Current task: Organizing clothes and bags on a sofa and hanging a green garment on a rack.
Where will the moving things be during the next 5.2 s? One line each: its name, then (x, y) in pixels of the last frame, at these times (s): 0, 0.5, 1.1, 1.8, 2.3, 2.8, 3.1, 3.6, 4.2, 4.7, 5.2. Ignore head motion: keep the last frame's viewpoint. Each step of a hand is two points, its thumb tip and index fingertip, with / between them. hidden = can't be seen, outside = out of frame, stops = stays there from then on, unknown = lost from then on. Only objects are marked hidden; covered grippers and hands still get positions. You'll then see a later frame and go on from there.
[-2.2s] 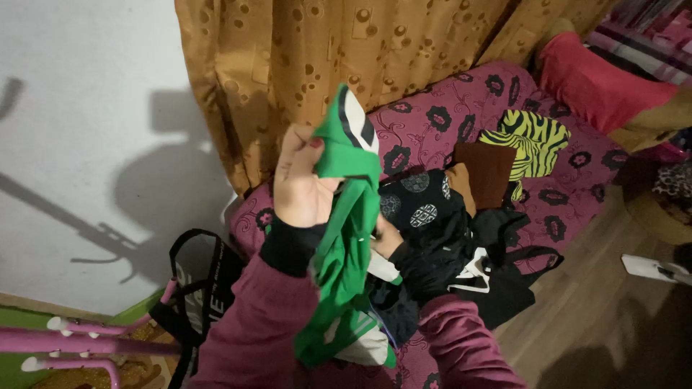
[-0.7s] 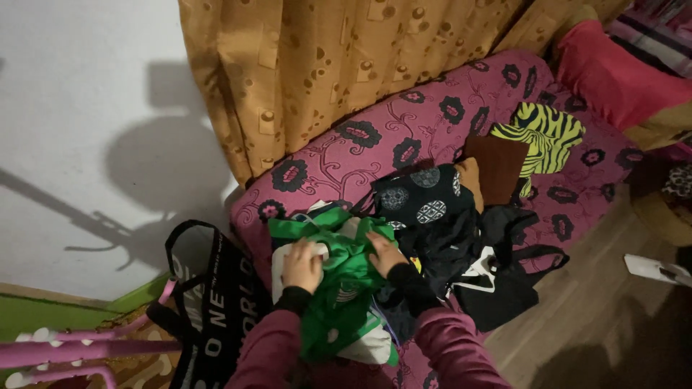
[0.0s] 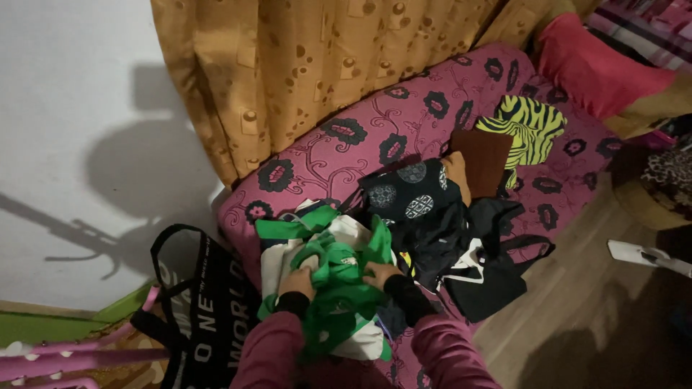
green printed garment: (337, 283) (342, 261) (354, 212) (328, 261) (330, 257) (328, 253) (326, 250) (340, 241) (348, 242) (338, 262) (346, 269)
left hand: (313, 291)/(308, 270) (314, 225)/(298, 203) (325, 156)/(316, 138) (290, 276)/(277, 279) (310, 271)/(311, 290) (329, 254)/(331, 242) (323, 218)/(329, 209) (339, 201)/(348, 191) (316, 233)/(317, 217) (304, 231)/(287, 221) (329, 247)/(321, 249)
right hand: (362, 279)/(367, 267) (383, 224)/(386, 223) (405, 200)/(417, 193) (350, 287)/(352, 278) (350, 284)/(345, 257) (329, 290)/(334, 283) (363, 245)/(361, 240) (355, 234)/(352, 217) (415, 194)/(405, 195) (380, 220)/(374, 223) (371, 224)/(364, 228)

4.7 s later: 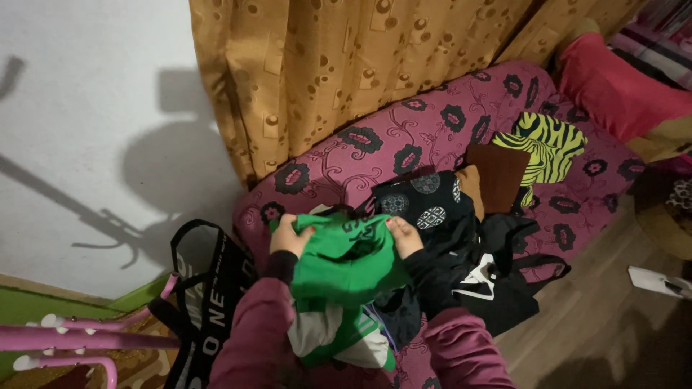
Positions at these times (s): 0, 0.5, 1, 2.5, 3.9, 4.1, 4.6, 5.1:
green printed garment: (346, 259) (353, 267) (350, 253) (363, 264) (359, 269) (362, 267) (362, 272) (362, 263)
left hand: (316, 228)/(300, 218) (339, 245)/(330, 247) (330, 204)/(336, 210) (356, 241)/(349, 246) (339, 243)/(339, 241) (345, 244)/(341, 236) (364, 246)/(362, 241) (340, 222)/(339, 221)
right hand: (388, 222)/(383, 224) (380, 224)/(373, 228) (384, 222)/(396, 210) (407, 212)/(399, 219) (387, 228)/(383, 227) (392, 226)/(386, 226) (389, 227)/(384, 226) (397, 233)/(394, 233)

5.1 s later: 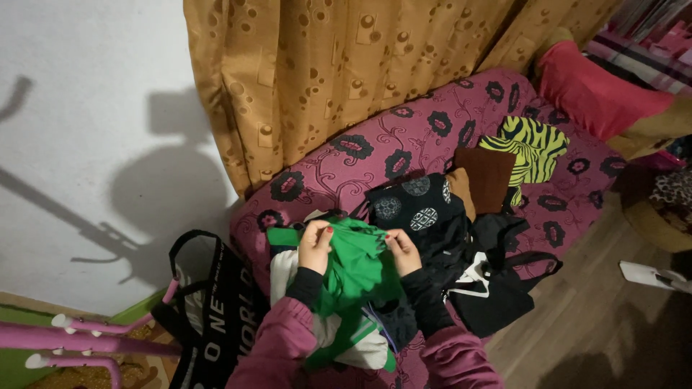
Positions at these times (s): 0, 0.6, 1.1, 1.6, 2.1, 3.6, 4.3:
left hand: (331, 228)/(330, 227) (344, 239)/(343, 236) (349, 263)/(347, 260) (356, 244)/(348, 237) (329, 226)/(331, 228) (355, 251)/(354, 241) (341, 234)/(338, 231)
right hand: (387, 236)/(385, 237) (366, 251)/(366, 240) (379, 228)/(375, 228) (374, 236)/(370, 235) (381, 239)/(375, 236) (374, 234)/(375, 241) (371, 238)/(369, 227)

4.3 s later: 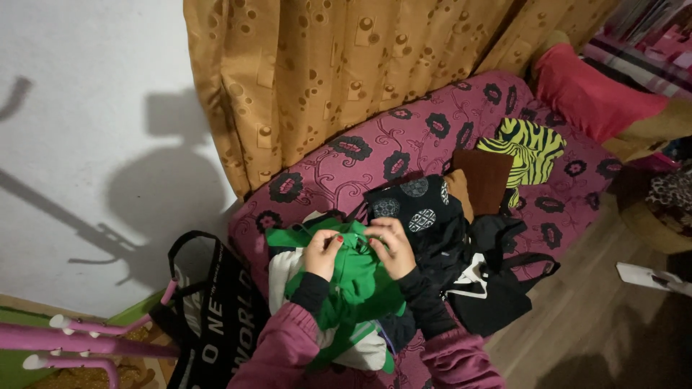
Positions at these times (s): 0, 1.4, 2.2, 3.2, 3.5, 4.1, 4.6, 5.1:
left hand: (341, 236)/(338, 234) (347, 263)/(344, 258) (345, 244)/(341, 244) (342, 241)/(340, 243) (347, 246)/(342, 243) (354, 260)/(347, 253) (355, 253)/(344, 249) (349, 253)/(339, 251)
right hand: (371, 241)/(369, 230) (395, 227)/(395, 226) (381, 237)/(380, 237) (375, 246)/(377, 241) (378, 234)/(380, 233) (371, 242)/(372, 240) (370, 252)/(363, 243) (382, 236)/(382, 234)

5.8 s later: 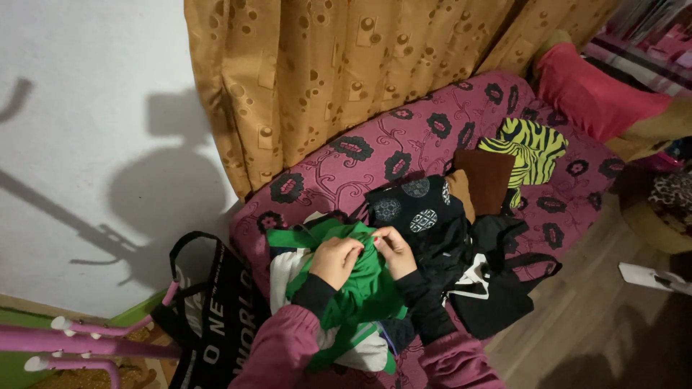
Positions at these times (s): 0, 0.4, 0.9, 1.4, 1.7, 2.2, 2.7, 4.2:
green printed garment: (357, 281) (358, 281) (353, 281) (353, 282) (353, 280) (354, 282) (354, 280) (331, 278)
left hand: (359, 249)/(357, 247) (353, 255)/(348, 251) (354, 241)/(347, 243) (331, 225)/(332, 231) (331, 224)/(332, 231) (357, 239)/(354, 236) (337, 231)/(343, 230) (276, 247)/(270, 246)
right hand: (375, 239)/(374, 238) (374, 241)/(373, 240) (362, 255)/(376, 235) (379, 257)/(380, 246) (374, 247)/(373, 234) (372, 239)/(370, 242) (376, 235)/(371, 230) (383, 257)/(383, 251)

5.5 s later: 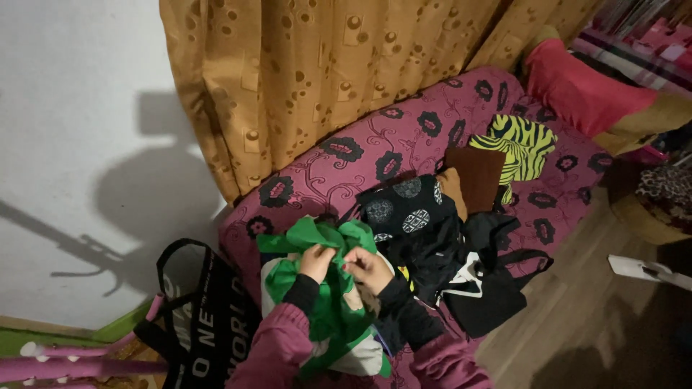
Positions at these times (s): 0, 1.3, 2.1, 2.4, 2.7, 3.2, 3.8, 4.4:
green printed garment: (330, 270) (337, 242) (345, 264) (347, 268) (342, 269) (337, 271) (336, 272) (345, 245)
left hand: (335, 245)/(333, 252) (312, 200)/(314, 199) (336, 223)/(320, 215) (340, 245)/(333, 236) (337, 240)/(338, 244) (329, 232)/(337, 234) (318, 232)/(324, 232) (326, 237)/(316, 224)
right hand: (344, 266)/(345, 264) (356, 254)/(360, 234) (383, 222)/(377, 214) (381, 229)/(375, 219) (384, 228)/(385, 223) (355, 253)/(357, 246) (364, 252)/(366, 250) (382, 225)/(379, 226)

